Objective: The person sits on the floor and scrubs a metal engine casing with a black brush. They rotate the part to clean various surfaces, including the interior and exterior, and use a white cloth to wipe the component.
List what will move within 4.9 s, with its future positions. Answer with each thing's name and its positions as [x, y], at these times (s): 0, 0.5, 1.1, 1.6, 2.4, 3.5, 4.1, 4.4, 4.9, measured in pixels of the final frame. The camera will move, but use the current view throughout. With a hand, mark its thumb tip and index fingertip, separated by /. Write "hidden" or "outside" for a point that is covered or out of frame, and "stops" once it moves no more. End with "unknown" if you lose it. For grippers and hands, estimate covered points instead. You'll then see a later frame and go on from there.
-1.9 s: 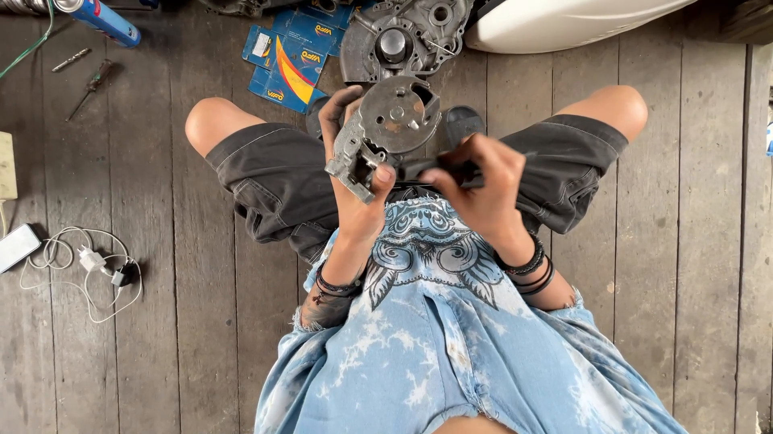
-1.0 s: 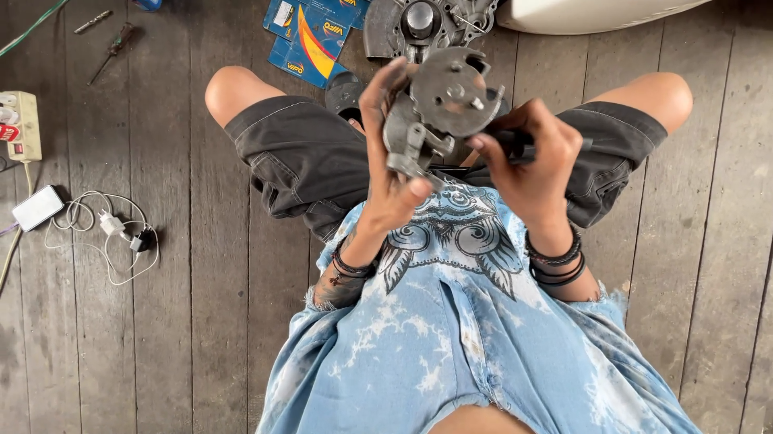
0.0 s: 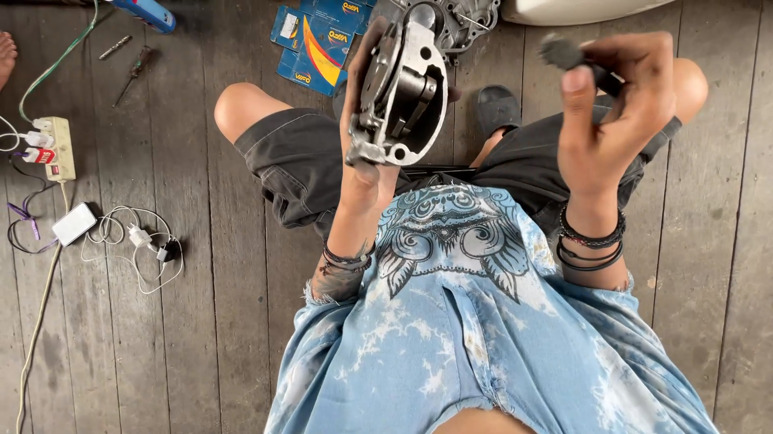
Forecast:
small grey metal engine casing with round disc: [401, 92] outside outside outside outside outside outside outside outside
black long-handled brush: [594, 72] outside outside outside outside outside outside outside outside
left hand: [365, 165]/[376, 32] outside outside outside outside outside outside outside outside
right hand: [576, 68]/[593, 55] outside outside outside outside outside outside outside outside

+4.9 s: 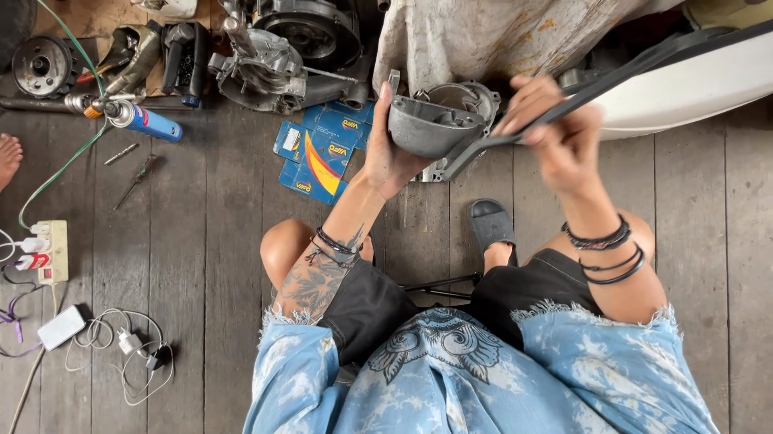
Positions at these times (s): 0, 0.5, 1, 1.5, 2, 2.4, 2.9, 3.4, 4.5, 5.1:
small grey metal engine casing with round disc: [432, 125] [435, 121] [439, 119] [441, 118] [407, 96] [414, 104] [439, 106] [476, 124] [451, 124] [457, 127]
black long-handled brush: [563, 108] [577, 93] [579, 93] [577, 100] [621, 61] [545, 95] [501, 98] [517, 73] [541, 110] [556, 105]
left hand: [385, 82]/[460, 90] [384, 86]/[448, 87] [406, 98]/[429, 91] [440, 113]/[423, 90] [359, 74]/[441, 90] [381, 75]/[434, 85] [474, 142]/[435, 66] [486, 171]/[447, 70] [472, 165]/[442, 81] [472, 168]/[448, 87]
right hand: [526, 128]/[510, 133] [548, 107]/[529, 108] [544, 114]/[528, 110] [526, 126]/[508, 124] [575, 63]/[571, 53] [538, 85]/[526, 75] [481, 124]/[468, 95] [498, 118]/[491, 106] [529, 98]/[544, 128] [544, 87]/[559, 120]

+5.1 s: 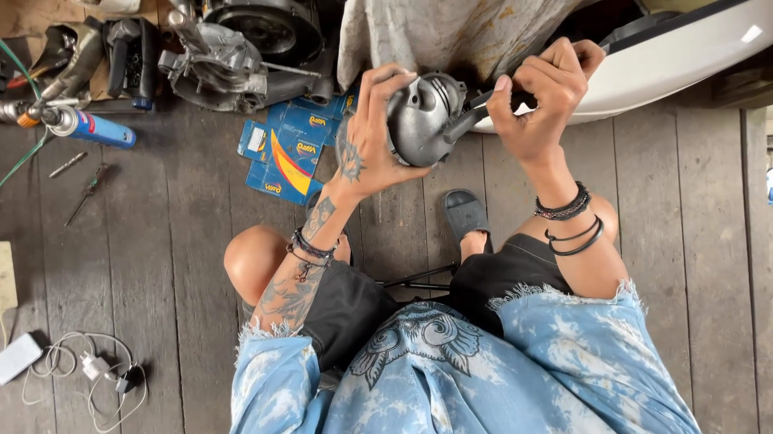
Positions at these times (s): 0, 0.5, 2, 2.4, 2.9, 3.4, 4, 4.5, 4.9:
small grey metal engine casing with round disc: [423, 118] [426, 121] [416, 147] [417, 150] [395, 121] [383, 110] [402, 110] [411, 117] [413, 120]
black long-handled brush: [519, 92] [513, 96] [532, 97] [510, 123] [495, 139] [456, 150] [467, 140] [470, 139] [474, 136]
left hand: [441, 159]/[410, 78] [449, 164]/[421, 86] [415, 188]/[438, 96] [414, 194]/[439, 101] [375, 160]/[407, 61] [358, 138]/[381, 104] [340, 97]/[405, 95] [354, 105]/[416, 101] [360, 110]/[411, 101]
right hand: [506, 74]/[523, 107] [502, 81]/[513, 113] [514, 88]/[534, 112] [491, 120]/[503, 134] [503, 161]/[476, 80] [439, 185]/[431, 82] [409, 146]/[433, 74] [418, 161]/[449, 84] [423, 170]/[438, 82]

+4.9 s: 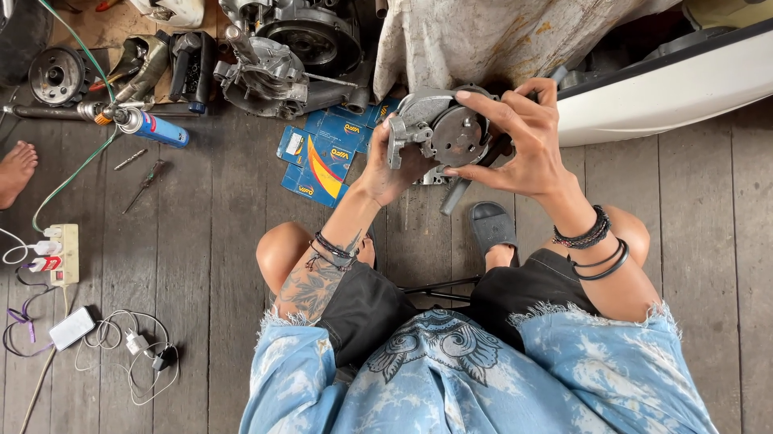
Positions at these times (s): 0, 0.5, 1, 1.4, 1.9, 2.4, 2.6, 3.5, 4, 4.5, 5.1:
small grey metal engine casing with round disc: [440, 130] [431, 124] [439, 130] [436, 121] [430, 119] [434, 127] [435, 126] [431, 131] [418, 128] [424, 135] [425, 136]
black long-handled brush: [498, 147] [488, 143] [497, 147] [495, 152] [481, 159] [496, 152] [488, 154] [497, 160] [512, 123] [520, 114] [516, 116]
left hand: [390, 118]/[440, 112] [443, 142]/[413, 69] [432, 145]/[418, 81] [423, 146]/[415, 75] [421, 151]/[410, 73] [418, 162]/[417, 80] [426, 157]/[417, 80] [423, 132]/[430, 74] [434, 149]/[421, 98] [438, 153]/[431, 117] [431, 163]/[431, 120]
right hand: [446, 178]/[465, 95] [440, 162]/[462, 91] [448, 180]/[471, 96] [445, 168]/[477, 89] [431, 174]/[482, 94] [444, 174]/[481, 92] [430, 173]/[473, 100] [434, 178]/[467, 113] [483, 147]/[509, 127] [490, 136]/[520, 118] [489, 140]/[511, 120]

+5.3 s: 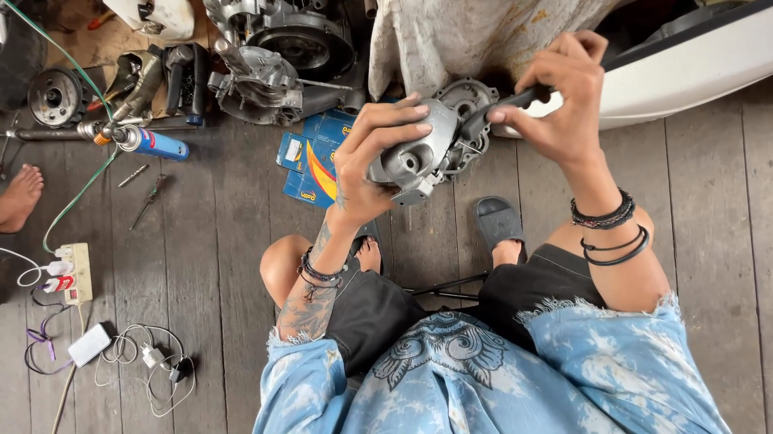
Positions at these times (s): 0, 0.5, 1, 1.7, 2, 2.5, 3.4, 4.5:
small grey metal engine casing with round disc: [418, 149] [413, 148] [391, 128] [412, 140] [417, 148] [417, 141] [402, 132] [410, 107]
black long-handled brush: [529, 96] [519, 97] [507, 107] [500, 133] [498, 137] [513, 117] [498, 130] [494, 107]
left hand: [430, 174]/[425, 129] [432, 177]/[410, 122] [378, 124]/[387, 77] [407, 121]/[415, 126] [414, 128]/[419, 139] [414, 120]/[425, 129] [397, 127]/[394, 112] [424, 116]/[397, 66]
right hand: [491, 122]/[522, 103] [490, 116]/[512, 107] [489, 123]/[503, 112] [468, 171]/[490, 133] [476, 182]/[493, 137] [477, 160]/[504, 115] [460, 158]/[498, 125] [460, 110]/[485, 100]

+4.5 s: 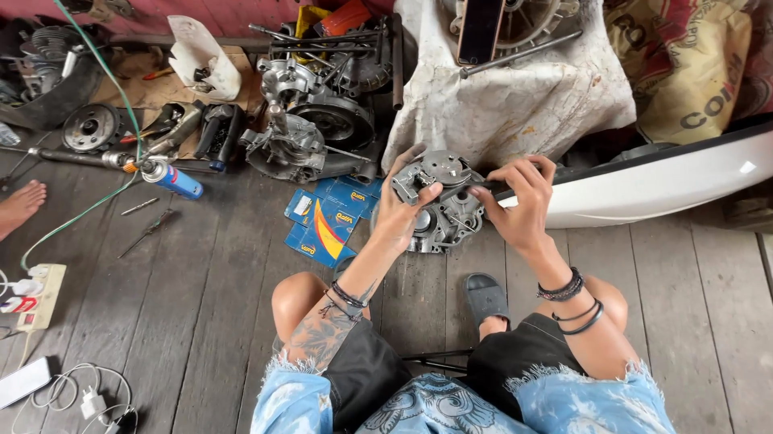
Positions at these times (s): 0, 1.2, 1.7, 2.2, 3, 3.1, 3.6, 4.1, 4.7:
small grey metal engine casing with round disc: [432, 176] [432, 187] [432, 189] [440, 197] [431, 186] [433, 185] [434, 185] [432, 181] [439, 196]
black long-handled brush: [498, 187] [514, 179] [517, 186] [499, 199] [503, 200] [513, 191] [512, 188] [502, 201] [506, 194]
left hand: [445, 183]/[425, 145] [442, 203]/[442, 168] [443, 207]/[447, 172] [451, 211]/[452, 180] [446, 210]/[437, 164] [447, 211]/[437, 164] [447, 208]/[438, 164] [444, 204]/[429, 159] [433, 201]/[456, 168]
right hand: [471, 185]/[490, 181] [485, 175]/[505, 178] [485, 189]/[506, 188] [465, 199]/[488, 197] [478, 193]/[490, 204] [491, 179]/[501, 194] [492, 177]/[503, 194] [474, 196]/[492, 206] [482, 187]/[492, 202]

